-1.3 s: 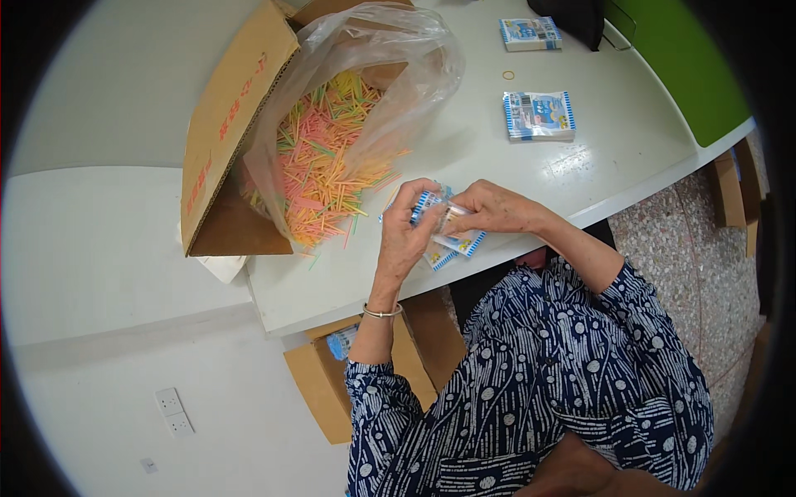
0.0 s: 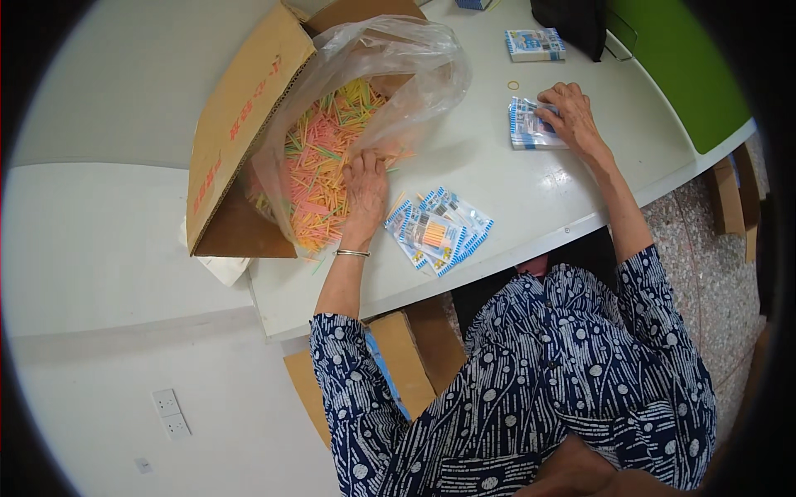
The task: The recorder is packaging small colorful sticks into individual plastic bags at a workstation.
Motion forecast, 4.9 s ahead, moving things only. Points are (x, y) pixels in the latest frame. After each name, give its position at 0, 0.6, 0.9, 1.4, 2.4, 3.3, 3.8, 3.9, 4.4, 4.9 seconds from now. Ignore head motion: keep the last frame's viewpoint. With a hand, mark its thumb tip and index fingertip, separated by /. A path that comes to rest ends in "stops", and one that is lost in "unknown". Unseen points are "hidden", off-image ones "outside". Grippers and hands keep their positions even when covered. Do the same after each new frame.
blue and white plastic packet: (532, 121) (540, 120) (541, 115) (476, 162) (468, 189) (477, 197) (480, 200) (478, 200) (479, 207) (477, 214)
bunch of colorful sticks: hidden hidden (373, 171) (386, 164) (391, 169) (423, 178) (417, 188) (406, 189) (414, 193) (419, 192)
left hand: (379, 177)/(379, 160) (378, 186)/(381, 164) (373, 181)/(373, 175) (391, 159)/(400, 153) (394, 160)/(400, 151) (436, 176)/(443, 168) (433, 185)/(435, 167) (426, 185)/(427, 167) (427, 188)/(442, 169) (438, 189)/(445, 181)
right hand: (541, 113)/(543, 99) (540, 107)/(541, 100) (545, 100)/(546, 94) (478, 154)/(483, 155) (467, 182)/(482, 195) (473, 193)/(472, 196) (474, 197)/(471, 199) (474, 197)/(473, 198) (472, 203)/(473, 207) (474, 210)/(473, 210)

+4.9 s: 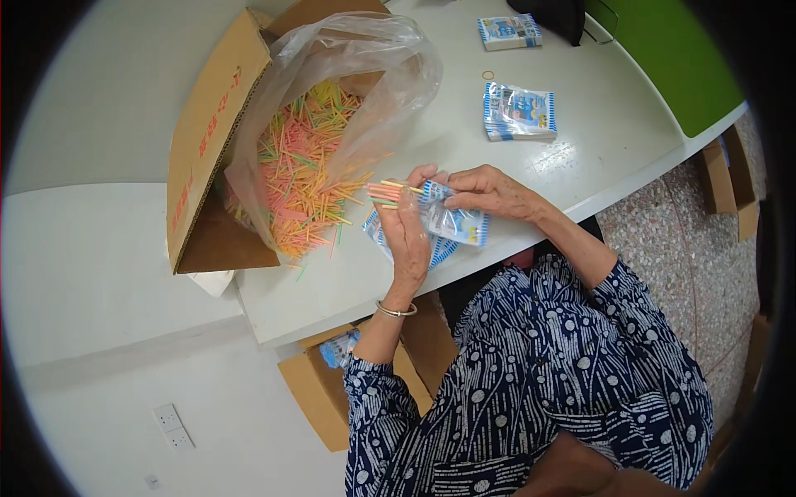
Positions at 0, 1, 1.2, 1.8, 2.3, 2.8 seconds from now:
blue and white plastic packet: (453, 215) (447, 206) (448, 212) (450, 209) (441, 189) (434, 167)
bunch of colorful sticks: (393, 194) (364, 197) (369, 197) (397, 186) (403, 179) (424, 164)
left hand: (412, 190)/(419, 181) (367, 190)/(379, 164) (373, 190)/(379, 165) (401, 184)/(407, 166) (393, 173)/(399, 151) (366, 167)/(370, 157)
right hand: (452, 208)/(451, 207) (459, 200)/(455, 208) (461, 205)/(454, 211) (462, 201)/(454, 204) (456, 185)/(447, 186) (448, 164)/(446, 172)

